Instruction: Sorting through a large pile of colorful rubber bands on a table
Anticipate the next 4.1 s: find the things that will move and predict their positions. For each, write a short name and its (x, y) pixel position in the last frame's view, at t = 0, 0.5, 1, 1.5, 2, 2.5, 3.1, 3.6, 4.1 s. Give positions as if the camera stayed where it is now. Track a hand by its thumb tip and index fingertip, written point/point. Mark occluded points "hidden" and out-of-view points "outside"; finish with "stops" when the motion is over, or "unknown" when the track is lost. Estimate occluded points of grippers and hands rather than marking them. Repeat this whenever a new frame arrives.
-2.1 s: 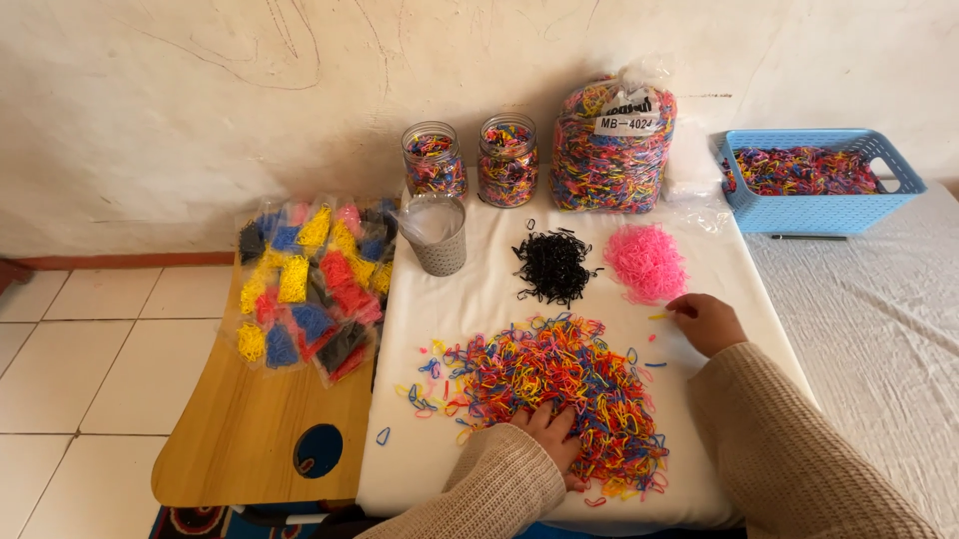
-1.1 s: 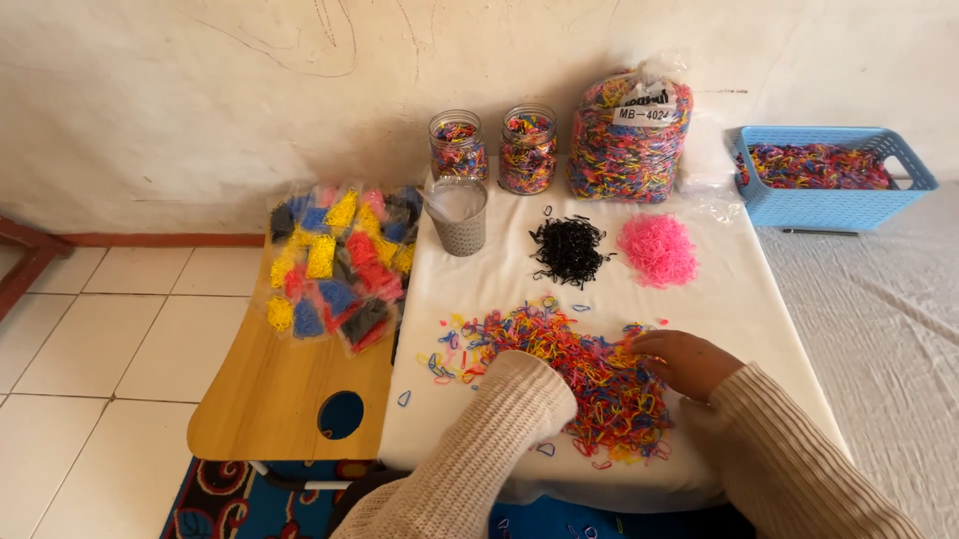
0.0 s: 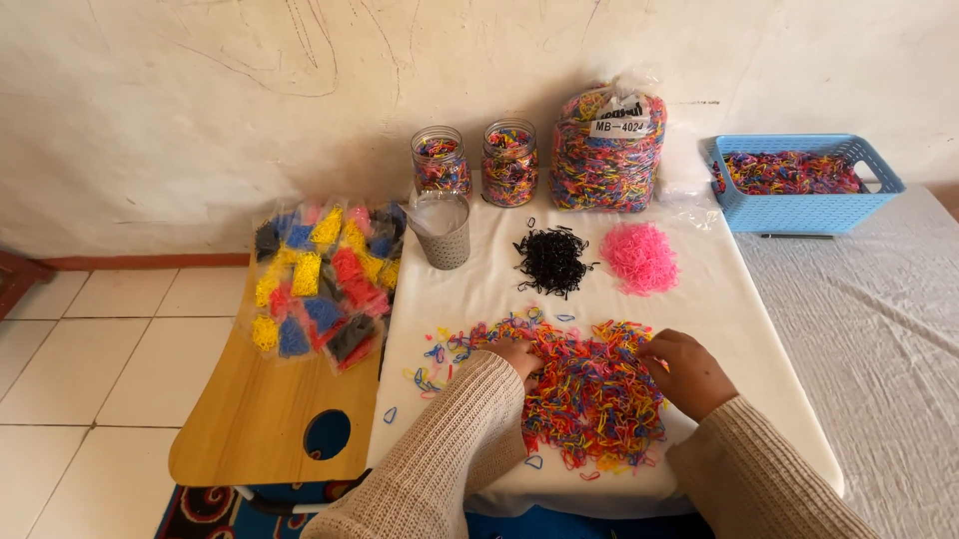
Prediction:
pile of multicolored rubber bands: (577, 386) (573, 380) (576, 384) (576, 384) (576, 384) (576, 384) (576, 384) (574, 378) (569, 368)
small bunch of pink rubber bands: hidden hidden (592, 348) (611, 349) (596, 354) (603, 355) (622, 344) (629, 343) (599, 358)
left hand: (538, 382)/(532, 371) (547, 348)/(540, 352) (588, 357)/(588, 351) (559, 358)/(580, 350) (593, 358)/(589, 357) (593, 362)/(599, 350) (560, 356)/(569, 354) (591, 388)/(589, 383) (599, 367)/(591, 368)
right hand: (638, 362)/(632, 360) (603, 356)/(593, 350) (603, 355)/(598, 345) (618, 354)/(614, 346) (604, 363)/(594, 352) (603, 358)/(594, 356) (637, 340)/(622, 340) (627, 343)/(615, 346) (601, 359)/(602, 366)

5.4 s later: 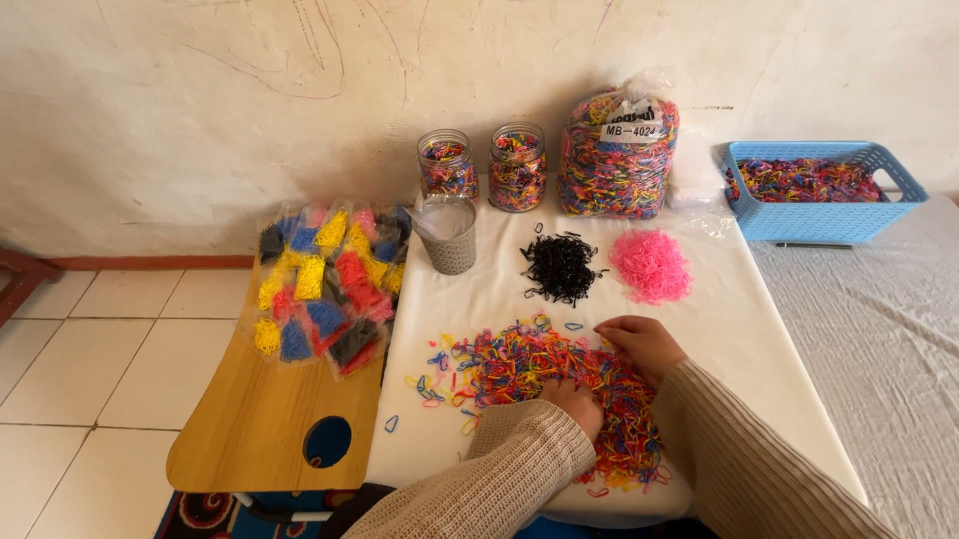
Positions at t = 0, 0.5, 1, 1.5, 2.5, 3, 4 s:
pile of multicolored rubber bands: (581, 383) (581, 383) (581, 383) (581, 383) (580, 411) (586, 403) (598, 412)
small bunch of pink rubber bands: (602, 332) (617, 326) (633, 320) hidden hidden hidden hidden
left hand: (599, 408)/(596, 400) (575, 435)/(577, 419) (589, 408)/(581, 409) (582, 441)/(583, 419) (565, 376)/(565, 375) (563, 382)/(531, 340) (572, 365)/(580, 349)
right hand: (603, 333)/(600, 330) (581, 342)/(590, 346) (633, 310)/(629, 317) (685, 220)/(686, 222) (582, 398)/(572, 378) (620, 439)/(637, 373) (663, 370)/(646, 360)

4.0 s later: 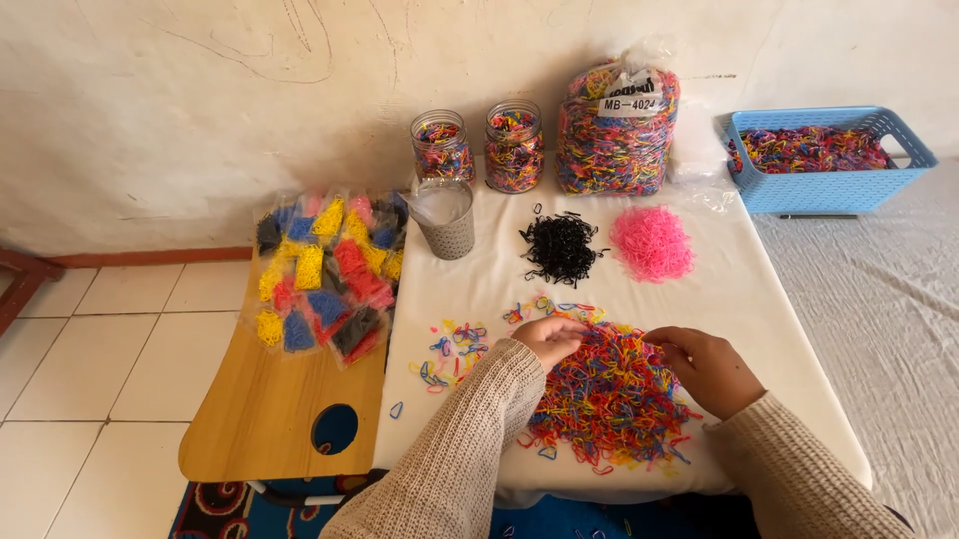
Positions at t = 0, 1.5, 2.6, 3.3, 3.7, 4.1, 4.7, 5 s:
left hand: (576, 346)/(583, 330) (583, 357)/(582, 348) (571, 353)/(583, 344) (588, 346)/(587, 342) (607, 351)/(603, 345) (607, 354)/(601, 344) (616, 347)/(606, 344) (605, 358)/(605, 352)
right hand: (667, 347)/(649, 338) (626, 363)/(607, 356) (614, 350)/(613, 352) (627, 354)/(620, 340) (618, 358)/(613, 346) (620, 358)/(622, 351) (615, 352)/(618, 337) (625, 340)/(625, 342)

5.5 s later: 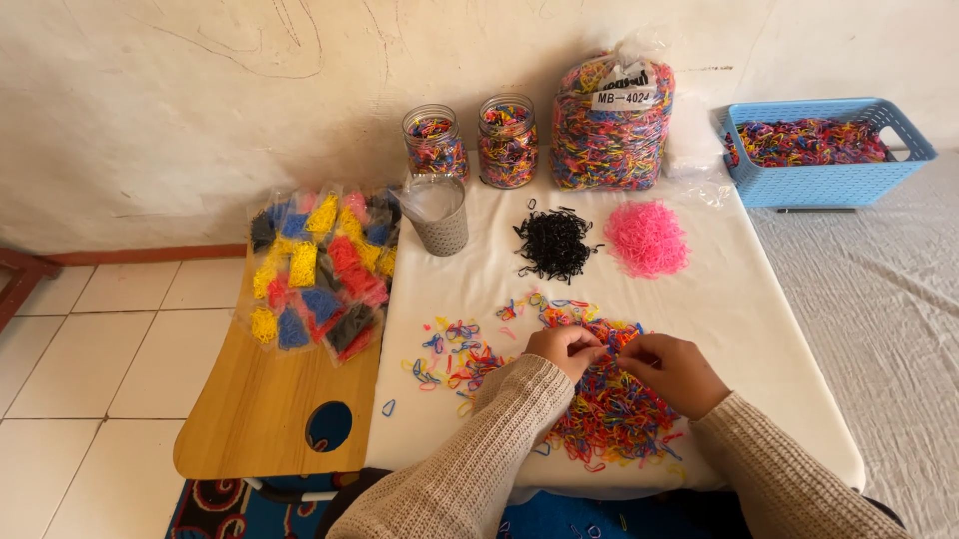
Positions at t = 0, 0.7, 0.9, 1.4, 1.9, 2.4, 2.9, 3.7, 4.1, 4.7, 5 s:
small bunch of pink rubber bands: (619, 355) (622, 339) (610, 346) (618, 346) (631, 341) (630, 345) (628, 348) (593, 345) (609, 335) (605, 344) (594, 345)
left hand: (601, 352)/(599, 349) (604, 346)/(603, 337) (605, 343)/(613, 333) (532, 340)/(550, 317) (528, 340)/(530, 325) (530, 335)/(529, 321) (560, 341)/(561, 328) (592, 355)/(595, 351) (592, 352)/(591, 342) (590, 350)/(593, 337) (578, 350)/(584, 341)
right hand: (623, 364)/(622, 366) (631, 340)/(623, 339) (616, 343)/(607, 344) (622, 345)/(617, 342) (635, 344)/(623, 334) (631, 356)/(627, 339) (632, 359)/(624, 342) (592, 346)/(594, 342) (611, 337)/(606, 342) (613, 351)/(608, 345) (599, 353)/(601, 350)

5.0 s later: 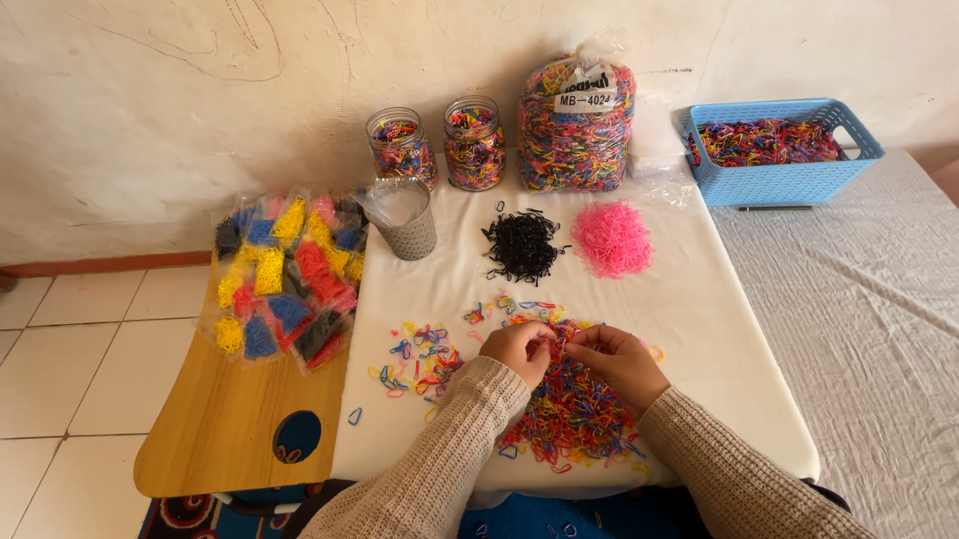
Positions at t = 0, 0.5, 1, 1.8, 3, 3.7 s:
small bunch of pink rubber bands: (563, 344) (580, 340) (572, 342) (571, 333) (600, 347) (581, 371)
left hand: (547, 350)/(553, 340) (559, 354)/(552, 343) (568, 344)/(562, 344) (566, 344)/(564, 343) (507, 358)/(505, 352) (483, 424)/(476, 409)
right hand: (568, 352)/(571, 348) (583, 343)/(580, 340) (574, 340)/(572, 335) (577, 337)/(573, 335) (601, 353)/(600, 351) (579, 377)/(584, 369)

